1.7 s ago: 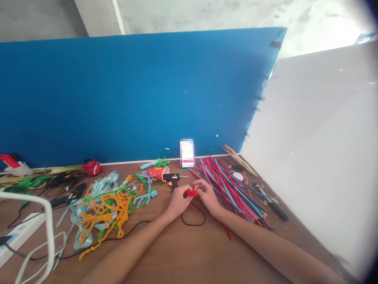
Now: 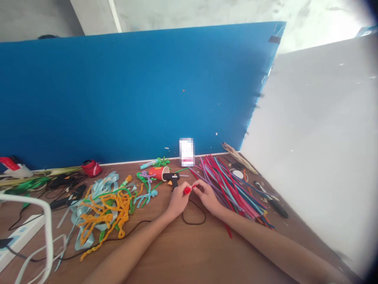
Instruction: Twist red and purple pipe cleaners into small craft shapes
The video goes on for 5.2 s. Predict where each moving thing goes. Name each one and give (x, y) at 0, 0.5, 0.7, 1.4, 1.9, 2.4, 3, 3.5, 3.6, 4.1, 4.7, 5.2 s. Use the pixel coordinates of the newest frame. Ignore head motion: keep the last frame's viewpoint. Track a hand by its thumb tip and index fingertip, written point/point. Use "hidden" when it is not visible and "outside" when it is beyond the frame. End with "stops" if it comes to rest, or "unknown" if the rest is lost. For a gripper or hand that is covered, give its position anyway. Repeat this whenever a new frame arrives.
red pipe cleaner craft: (187, 190) (188, 191) (190, 193) (191, 196) (189, 195) (187, 194) (186, 192) (188, 194) (188, 195) (189, 200) (191, 196) (190, 196)
right hand: (194, 187)/(192, 189) (195, 183)/(197, 191) (196, 185)/(197, 191) (194, 185)/(197, 192) (192, 190)/(194, 194) (191, 193)/(194, 198) (195, 183)/(192, 195) (194, 186)/(190, 186) (194, 186)/(191, 186) (195, 189)/(195, 190) (196, 183)/(195, 186) (193, 186)/(197, 192)

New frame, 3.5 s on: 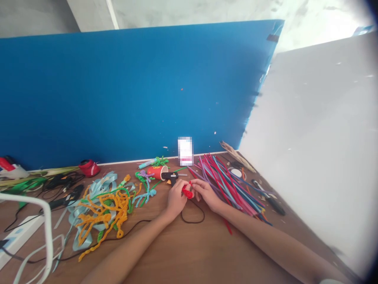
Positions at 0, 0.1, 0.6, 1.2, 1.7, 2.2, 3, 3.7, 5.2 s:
right hand: (192, 185)/(189, 185) (193, 185)/(190, 185) (194, 188)/(194, 189) (195, 182)/(194, 185) (192, 185)/(195, 191) (195, 184)/(194, 191) (193, 184)/(196, 192) (191, 192)/(193, 196) (191, 186)/(194, 191)

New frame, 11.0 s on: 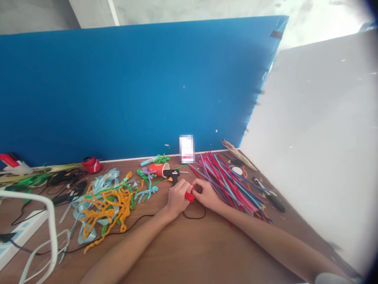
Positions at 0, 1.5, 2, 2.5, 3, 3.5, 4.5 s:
red pipe cleaner craft: (190, 196) (189, 185) (190, 186) (192, 187) (190, 187) (190, 186) (189, 183)
left hand: (190, 187)/(190, 193) (187, 184)/(190, 187) (187, 186)/(191, 188) (187, 187)/(192, 187) (186, 187)/(191, 187) (186, 187)/(191, 187) (187, 183)/(190, 184)
right hand: (192, 190)/(192, 190) (192, 182)/(193, 185) (192, 181)/(192, 184) (192, 182)/(192, 181) (192, 180)/(190, 179) (192, 183)/(191, 178) (192, 184)/(191, 181)

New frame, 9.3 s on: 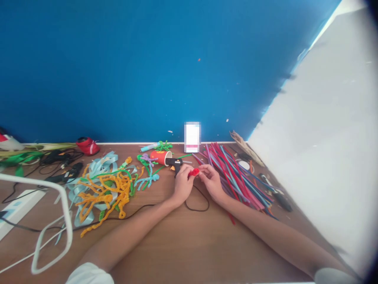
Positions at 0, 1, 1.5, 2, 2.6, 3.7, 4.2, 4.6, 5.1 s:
red pipe cleaner craft: (194, 172) (191, 170) (194, 173) (193, 172) (192, 171) (188, 168) (189, 169) (193, 171) (188, 168)
right hand: (199, 173)/(200, 169) (199, 170)/(198, 179) (199, 171)/(200, 180) (201, 172)/(200, 179) (202, 170)/(205, 180) (198, 174)/(196, 174) (200, 173)/(199, 177) (201, 171)/(200, 175) (198, 174)/(197, 173)

